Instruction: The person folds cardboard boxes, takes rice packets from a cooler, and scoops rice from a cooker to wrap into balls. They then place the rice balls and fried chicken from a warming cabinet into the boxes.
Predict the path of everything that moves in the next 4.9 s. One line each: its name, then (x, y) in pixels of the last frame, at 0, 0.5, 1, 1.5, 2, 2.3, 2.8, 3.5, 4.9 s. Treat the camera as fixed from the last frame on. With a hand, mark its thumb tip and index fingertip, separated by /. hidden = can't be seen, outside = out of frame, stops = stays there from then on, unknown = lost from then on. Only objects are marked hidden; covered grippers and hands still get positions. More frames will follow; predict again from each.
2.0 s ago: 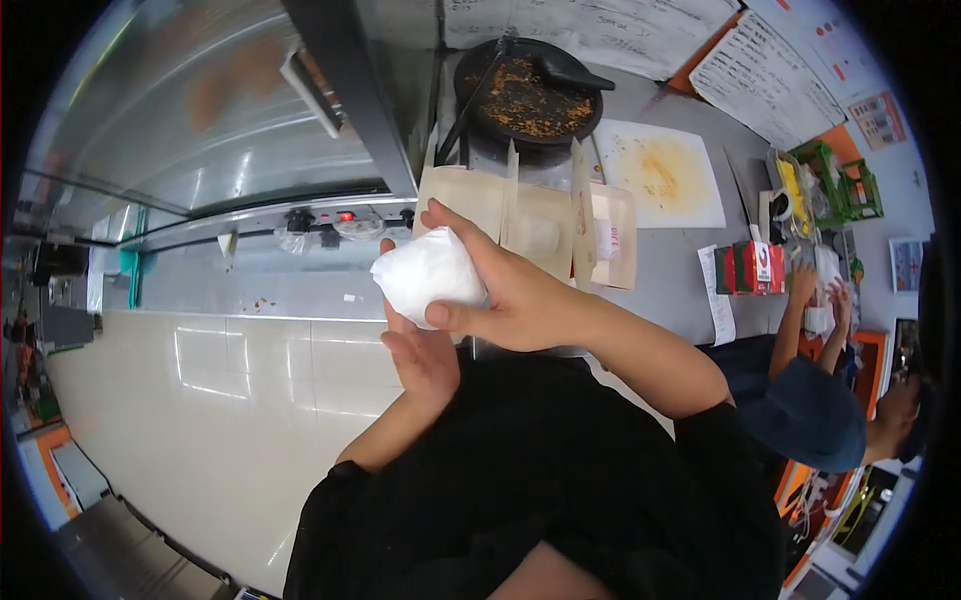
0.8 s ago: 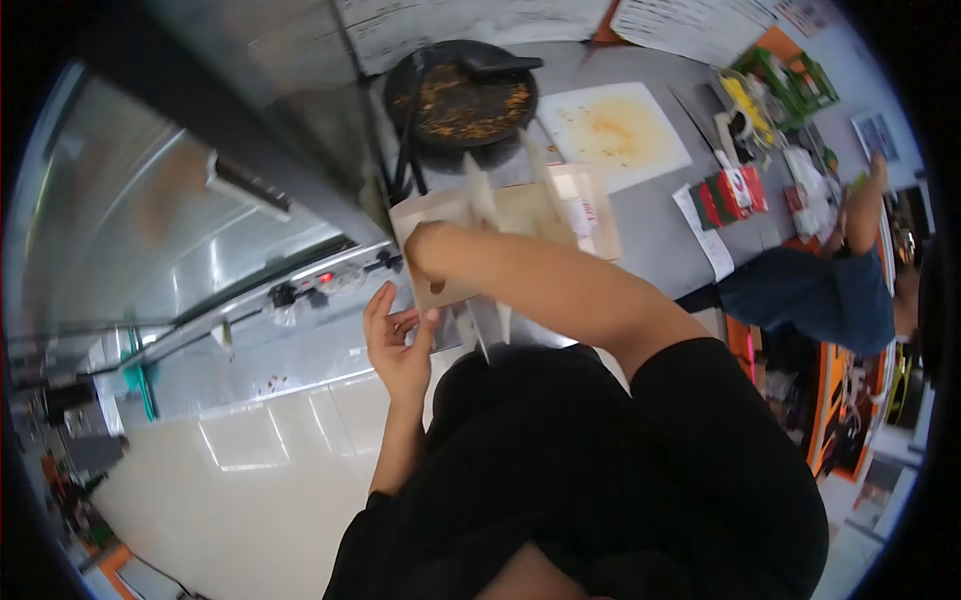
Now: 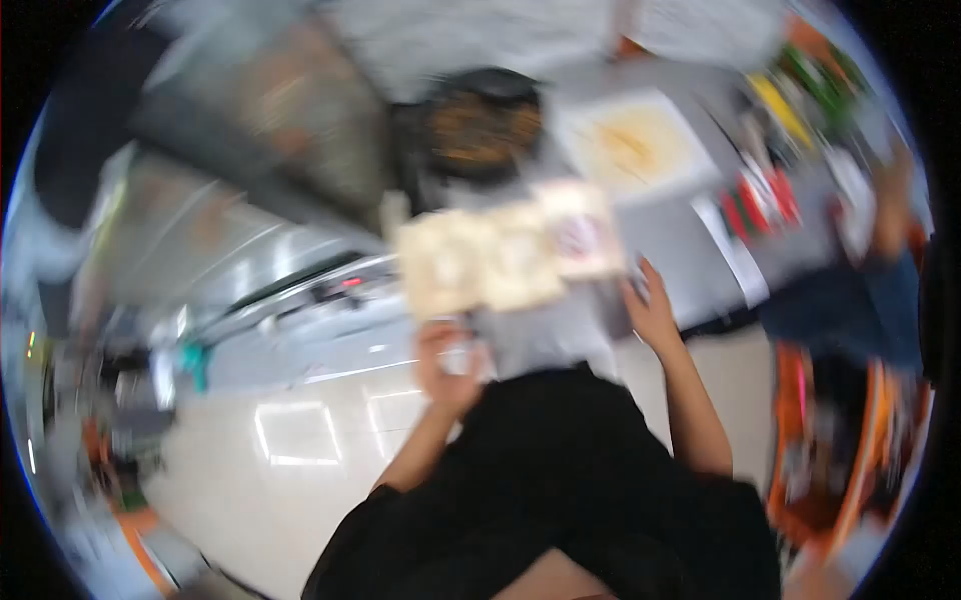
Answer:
sliding glass cabinet door with handle: (195, 243) (195, 243) (195, 243) (195, 243) (195, 243) (195, 243) (195, 243) (195, 243) (165, 276)
left hand: (476, 346)/(456, 336) (508, 400)/(482, 384) (429, 430)/(406, 411) (368, 424)/(352, 406) (360, 419)/(345, 405) (367, 416)/(353, 400) (376, 418)/(367, 401) (287, 320)/(268, 300) (192, 273)/(189, 269)
right hand: (623, 287)/(635, 258) (625, 322)/(630, 317) (619, 304)/(629, 314) (621, 302)/(629, 315) (624, 300)/(634, 311) (624, 301)/(633, 311) (624, 302)/(634, 311) (459, 155)/(470, 153) (372, 120)/(385, 133)

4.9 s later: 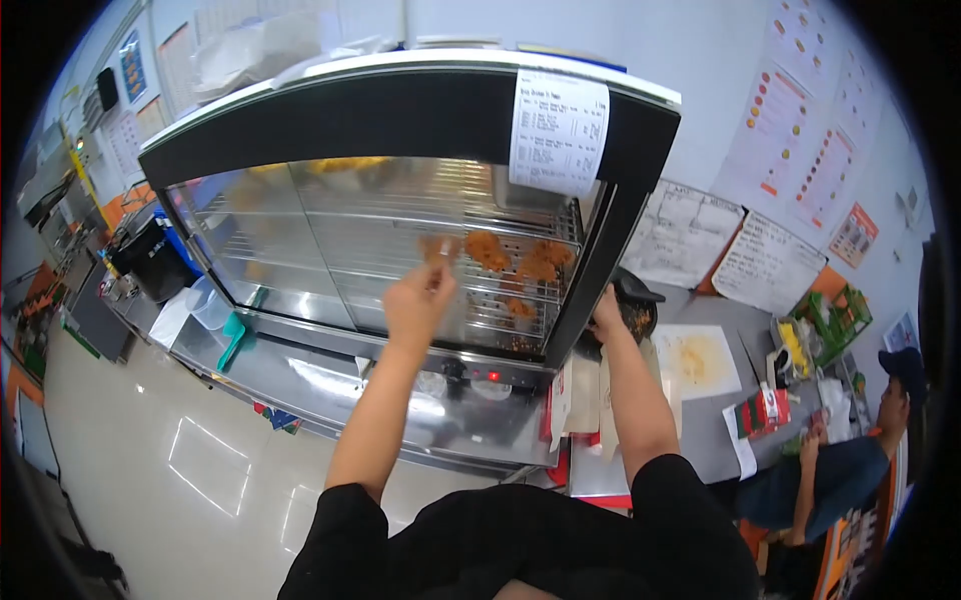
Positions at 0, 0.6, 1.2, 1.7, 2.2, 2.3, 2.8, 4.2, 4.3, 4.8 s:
black tongs: hidden (670, 395) (528, 293) (562, 307) (684, 388) (696, 379) (708, 355) (615, 372) (615, 373) (646, 390)
sliding glass cabinet door with handle: (393, 252) (347, 242) stops
fried chicken piece: (486, 250) (486, 250) (486, 250) (494, 261) (639, 347) (651, 333) (663, 301) (586, 363) (585, 363) (571, 356)
left hand: (449, 276)/(440, 270) (382, 388)/(374, 372) (379, 398)/(373, 379) (395, 414)/(387, 394) (430, 410)/(419, 389) (434, 412)/(422, 390) (433, 424)/(420, 403) (439, 440)/(428, 419) stops
right hand: (599, 276)/(590, 287) (633, 477)/(671, 448) (562, 349)/(589, 308) (602, 362)/(615, 323) (719, 436)/(732, 402) (727, 428)/(740, 396) (734, 406)/(749, 375) (646, 393)/(653, 372) (650, 394)/(656, 372) (711, 437)/(717, 385)

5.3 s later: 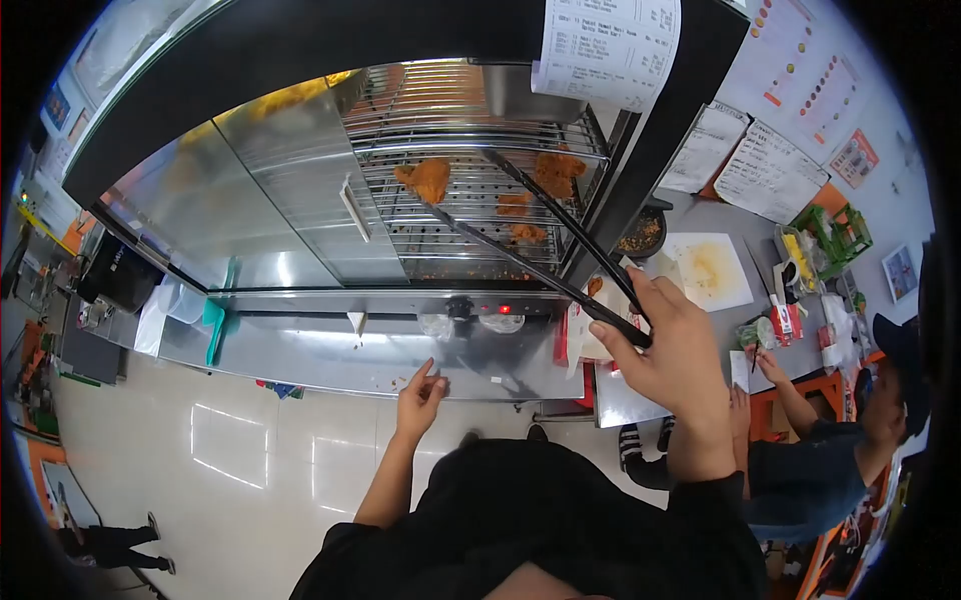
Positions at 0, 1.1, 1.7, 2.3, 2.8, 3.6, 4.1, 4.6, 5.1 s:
black tongs: (548, 252) (563, 252) (552, 251) (533, 219) (534, 220) (543, 209) (557, 208) (565, 219) (561, 225)
fried chicken piece: (559, 169) (559, 169) (478, 164) (482, 164) (489, 163) (492, 169) (502, 164) (507, 168) (503, 174)
left hand: (442, 384)/(433, 360) (423, 385)/(415, 363) (424, 385)/(415, 363) (427, 381)/(418, 361) (426, 381)/(417, 361) (426, 379)/(415, 359) (422, 377)/(419, 362) (394, 170)/(391, 122) outside
right hand: (603, 331)/(637, 274) (589, 317)/(640, 274) (577, 318)/(623, 267) (583, 280)/(615, 242) (582, 272)/(620, 235) (581, 271)/(615, 243) (595, 275)/(627, 247) (605, 283)/(636, 257) (599, 288)/(628, 263)

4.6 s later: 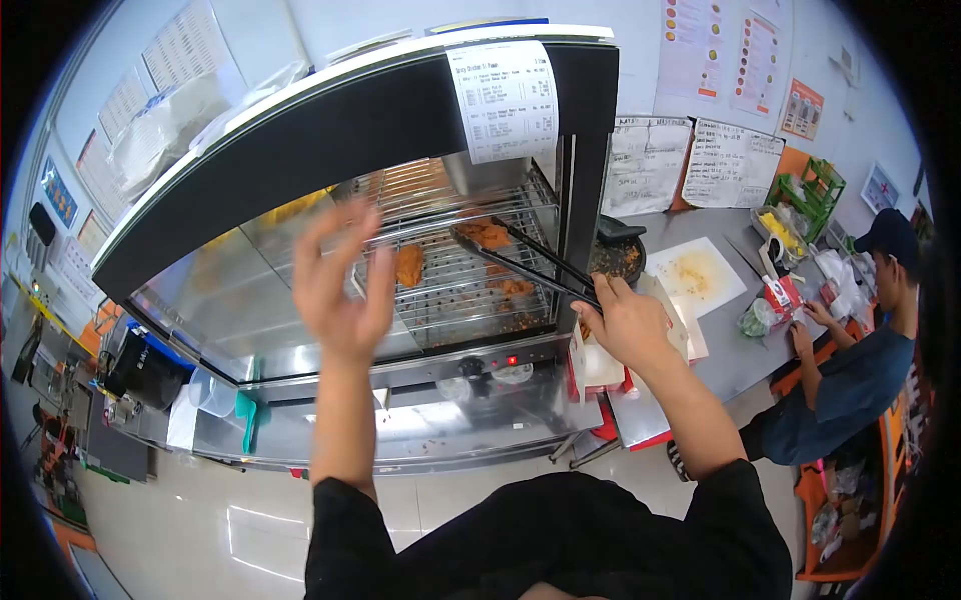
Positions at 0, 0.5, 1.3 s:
left hand: (387, 250)/(379, 218) (479, 79)/(476, 46) (478, 77)/(475, 42)

